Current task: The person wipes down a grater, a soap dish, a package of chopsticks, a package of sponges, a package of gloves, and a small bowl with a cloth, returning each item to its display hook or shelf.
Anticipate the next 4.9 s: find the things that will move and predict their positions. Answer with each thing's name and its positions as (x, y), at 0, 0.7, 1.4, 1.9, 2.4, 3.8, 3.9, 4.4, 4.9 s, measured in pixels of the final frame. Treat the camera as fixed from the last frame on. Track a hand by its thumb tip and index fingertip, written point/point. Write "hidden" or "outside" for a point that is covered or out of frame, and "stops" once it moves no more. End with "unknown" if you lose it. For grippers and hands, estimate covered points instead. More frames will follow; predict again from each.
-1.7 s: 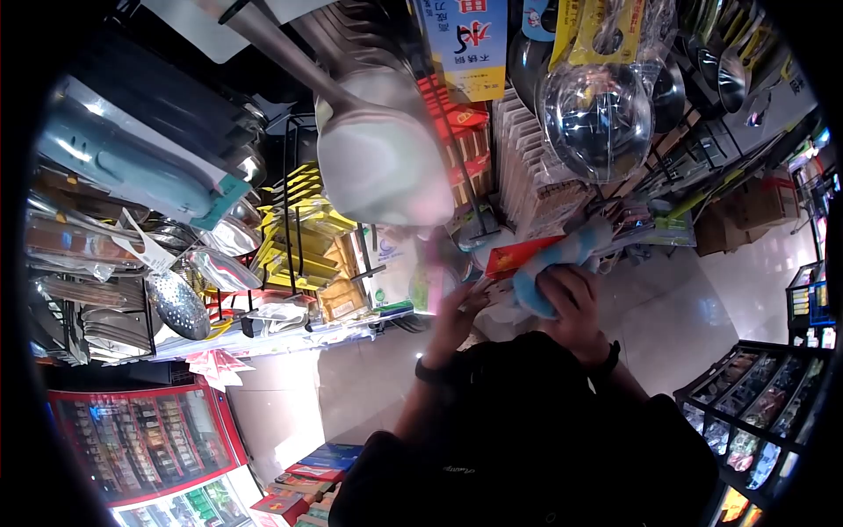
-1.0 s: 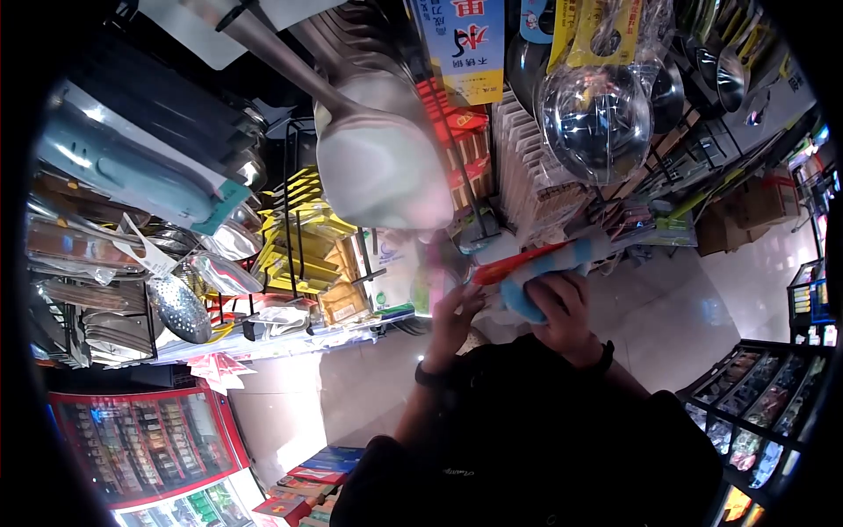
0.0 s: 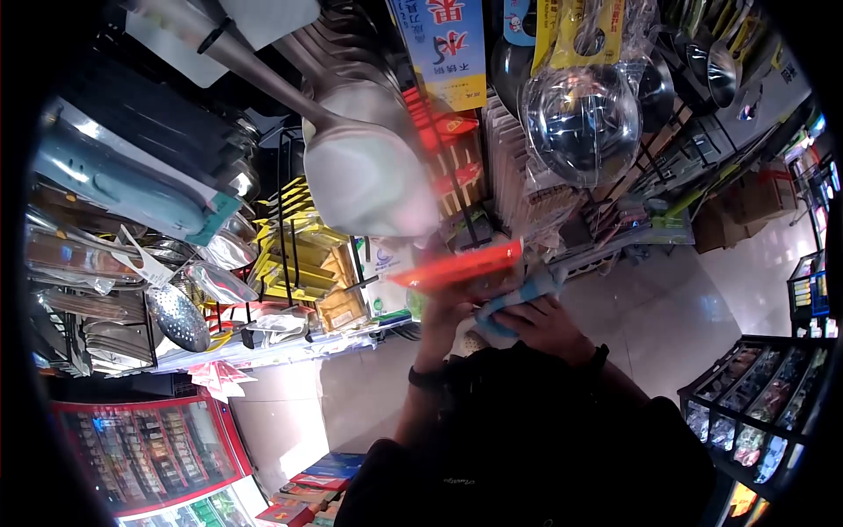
light blue cloth: (514, 302) (536, 334) (536, 340) (564, 322) (555, 318) (558, 304) (559, 303) (513, 278) (494, 298)
red package of chopsticks: (461, 275) (473, 335) (537, 375) (524, 319) (504, 290) (481, 267) (482, 266) (472, 259) (470, 251)
left hand: (470, 306)/(469, 291) (467, 318)/(478, 312) (493, 336)/(503, 318) (475, 320)/(482, 310) (466, 311)/(466, 306) (464, 290)/(465, 278) (462, 293)/(465, 283) (459, 294)/(457, 286) (460, 288)/(457, 276)
right hand: (520, 327)/(501, 316) (542, 347)/(529, 310) (562, 357)/(528, 328) (565, 332)/(547, 296) (547, 315)/(535, 283) (559, 309)/(550, 274) (560, 312)/(548, 271) (525, 289)/(513, 248) (514, 319)/(490, 292)

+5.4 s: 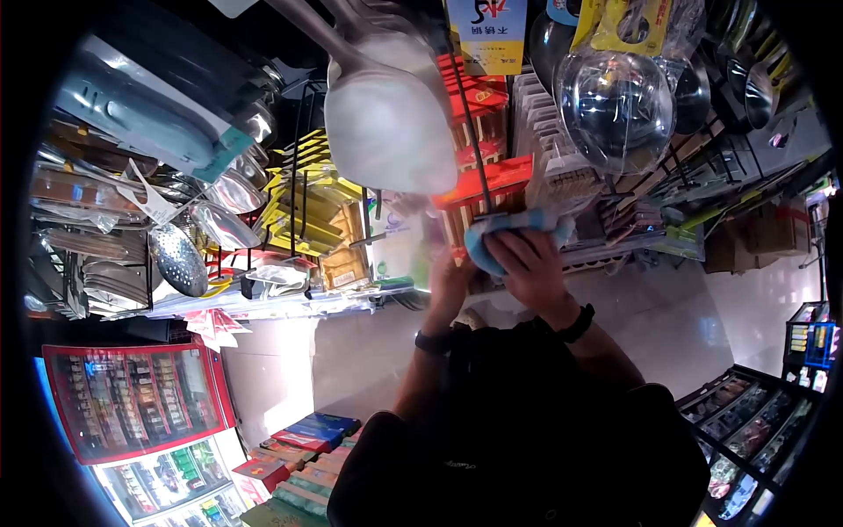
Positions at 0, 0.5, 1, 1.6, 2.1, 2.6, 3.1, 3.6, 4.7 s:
light blue cloth: (498, 240) (501, 263) (519, 276) (526, 283) (489, 300) (404, 316) (393, 325) (396, 324) (371, 325)
red package of chopsticks: (479, 211) (480, 193) (460, 185) (437, 177) stops
yellow carded grater: (303, 235) (303, 235) (303, 235) (303, 235) (303, 235) (303, 235) (290, 252) (286, 258) (308, 299)
left hand: (473, 260)/(475, 246) (468, 225)/(468, 212) (473, 188)/(471, 177) (455, 234)/(439, 211) (348, 269)/(330, 259) (333, 263)/(318, 249) (337, 267)/(328, 257) (338, 277)/(335, 257) (358, 330)/(356, 306)
right hand: (509, 265)/(492, 238) (515, 289)/(495, 264) (534, 296)/(519, 269) (540, 289)/(526, 267) (506, 306)/(487, 284) (415, 324)/(403, 298) (403, 333)/(396, 306) (407, 336)/(398, 308) (398, 346)/(367, 326)

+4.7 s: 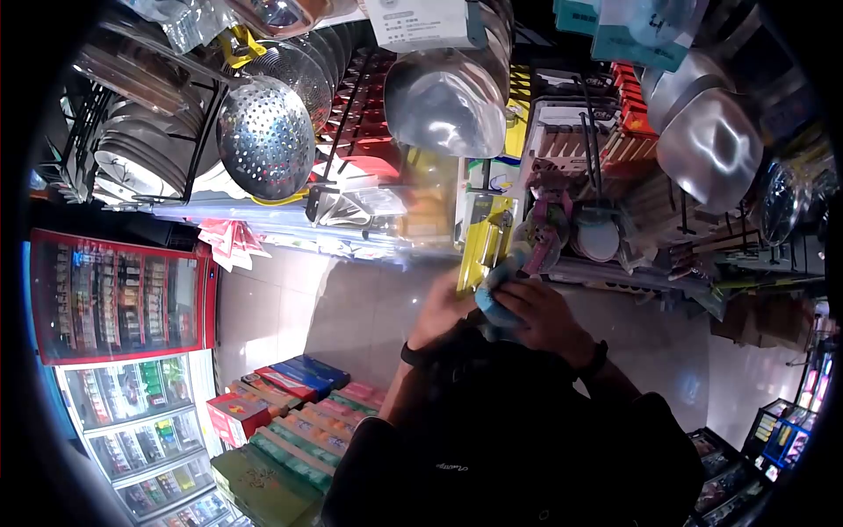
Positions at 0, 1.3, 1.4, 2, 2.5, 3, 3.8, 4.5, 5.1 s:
light blue cloth: (497, 292) (427, 268) (416, 277) (416, 267) (455, 271) (456, 284) (456, 283) (446, 281) (460, 274)
yellow carded grater: (485, 248) (411, 250) (399, 237) (399, 224) (425, 231) (436, 229) (439, 235) (444, 225) (445, 232)
left hand: (481, 294)/(489, 267) (410, 294)/(418, 279) (400, 281)/(408, 263) (406, 273)/(414, 257) (430, 274)/(437, 254) (435, 266)/(438, 246) (432, 271)/(434, 249) (432, 270)/(433, 245) (439, 280)/(439, 257)
right hand: (515, 322)/(498, 293) (443, 298)/(427, 266) (431, 309)/(412, 280) (435, 299)/(414, 266) (466, 297)/(458, 259) (464, 308)/(456, 277) (466, 303)/(462, 271) (461, 309)/(447, 276) (466, 300)/(463, 263)

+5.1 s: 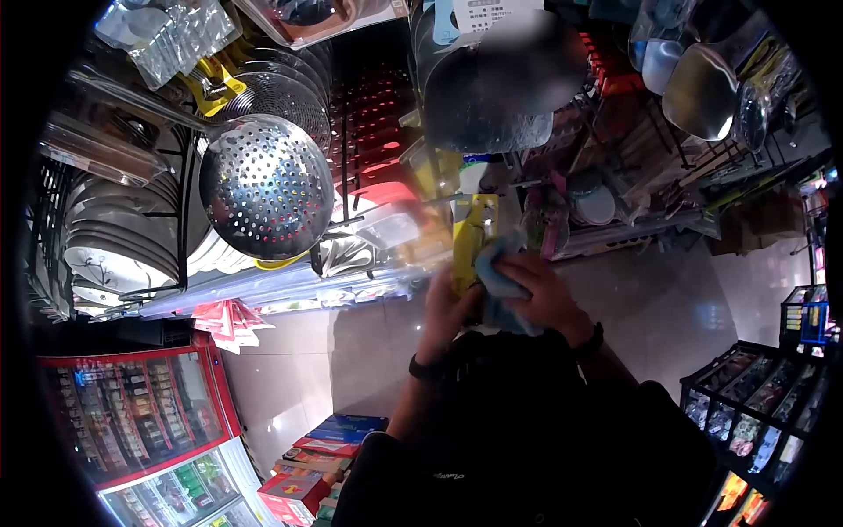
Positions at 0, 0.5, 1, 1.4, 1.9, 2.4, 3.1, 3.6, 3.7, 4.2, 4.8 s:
light blue cloth: (498, 277) (512, 242) (510, 289) (523, 290) (528, 288) (533, 286) (537, 285) (565, 289) (578, 287) (612, 280) (633, 267)
yellow carded grater: (472, 241) (482, 255) (447, 239) (451, 233) (450, 211) (448, 203) (445, 185) stops
left hand: (480, 290)/(470, 268) (482, 291)/(471, 266) (458, 272)/(442, 251) (456, 267)/(440, 244) (457, 245)/(443, 228) (450, 238)/(441, 220) (451, 205)/(442, 195) (469, 227)/(441, 209) (473, 237)/(450, 220) (529, 251)/(528, 250) (539, 238)/(544, 239)
right hand: (511, 300)/(498, 265) (519, 278)/(512, 240) (525, 305)/(512, 275) (535, 301)/(526, 271) (537, 302)/(532, 271) (541, 302)/(537, 269) (547, 301)/(544, 267) (571, 297)/(573, 263) (582, 293)/(586, 259) (615, 288)/(620, 253) (636, 274)/(637, 242)

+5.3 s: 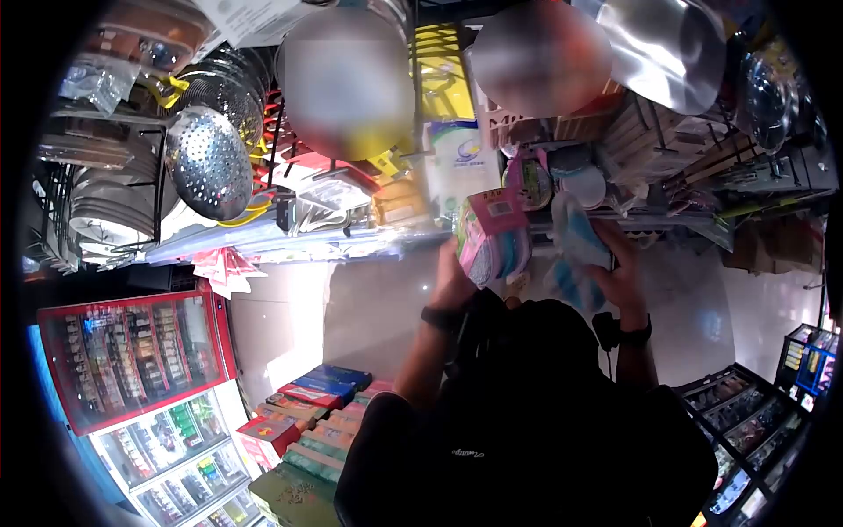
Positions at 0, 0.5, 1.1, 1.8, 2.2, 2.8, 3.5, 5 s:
light blue cloth: (577, 250) (498, 258) (473, 269) (459, 274) (480, 279) (480, 276) (499, 273) (494, 266)
pack of round multicolored sponges: (494, 237) (419, 257) (378, 268) (380, 265) (382, 262) (393, 257) (405, 260) (407, 281)
left hand: (458, 235)/(487, 221) (387, 258)/(392, 211) (365, 295)/(336, 240) (390, 295)/(350, 249) (367, 274)/(345, 228) (393, 276)/(405, 244) (435, 296)/(394, 230) (443, 299)/(417, 249)
right hand: (585, 267)/(588, 224) (513, 289)/(492, 249) (479, 291)/(461, 248) (473, 293)/(454, 261) (493, 303)/(479, 263) (494, 299)/(478, 260) (509, 292)/(499, 245) (509, 295)/(495, 255)

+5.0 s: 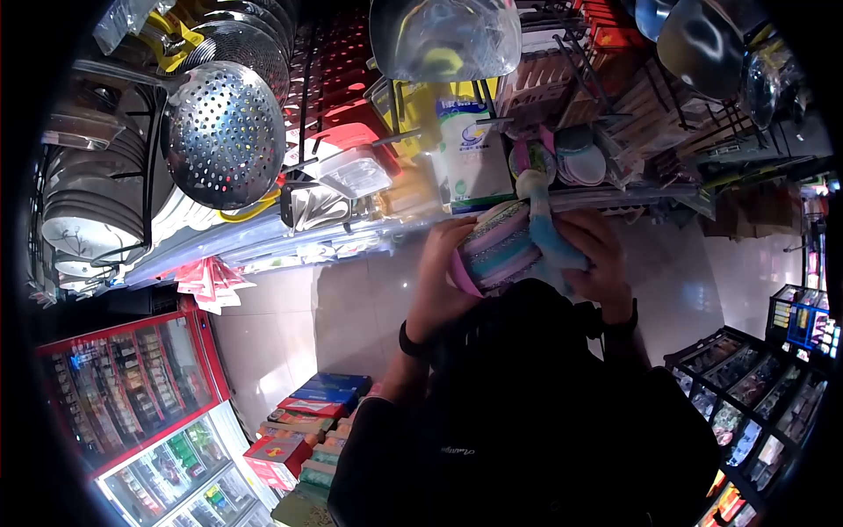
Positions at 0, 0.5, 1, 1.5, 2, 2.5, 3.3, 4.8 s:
light blue cloth: (551, 235) (537, 249) (545, 243) (569, 232) (640, 238) (651, 237) (631, 224) (547, 221)
pack of round multicolored sponges: (498, 249) (466, 242) (450, 241) (504, 216) (560, 157) stops
white and blue package of gloves: (473, 152) (473, 152) (473, 152) (473, 152) (473, 152) (473, 152) (464, 157) (516, 207)
left hand: (496, 276)/(472, 224) (478, 281)/(450, 214) (464, 281)/(455, 218) (489, 236)/(466, 200) (518, 166)/(526, 168) (527, 165)/(520, 156) (463, 189)/(450, 187) (511, 262)/(499, 224)
right hand: (563, 262)/(555, 223) (538, 259)/(539, 214) (545, 260)/(548, 218) (573, 238)/(577, 202) (641, 240)/(650, 209) (654, 242)/(662, 210) (636, 230)/(641, 196) (569, 246)/(545, 225)

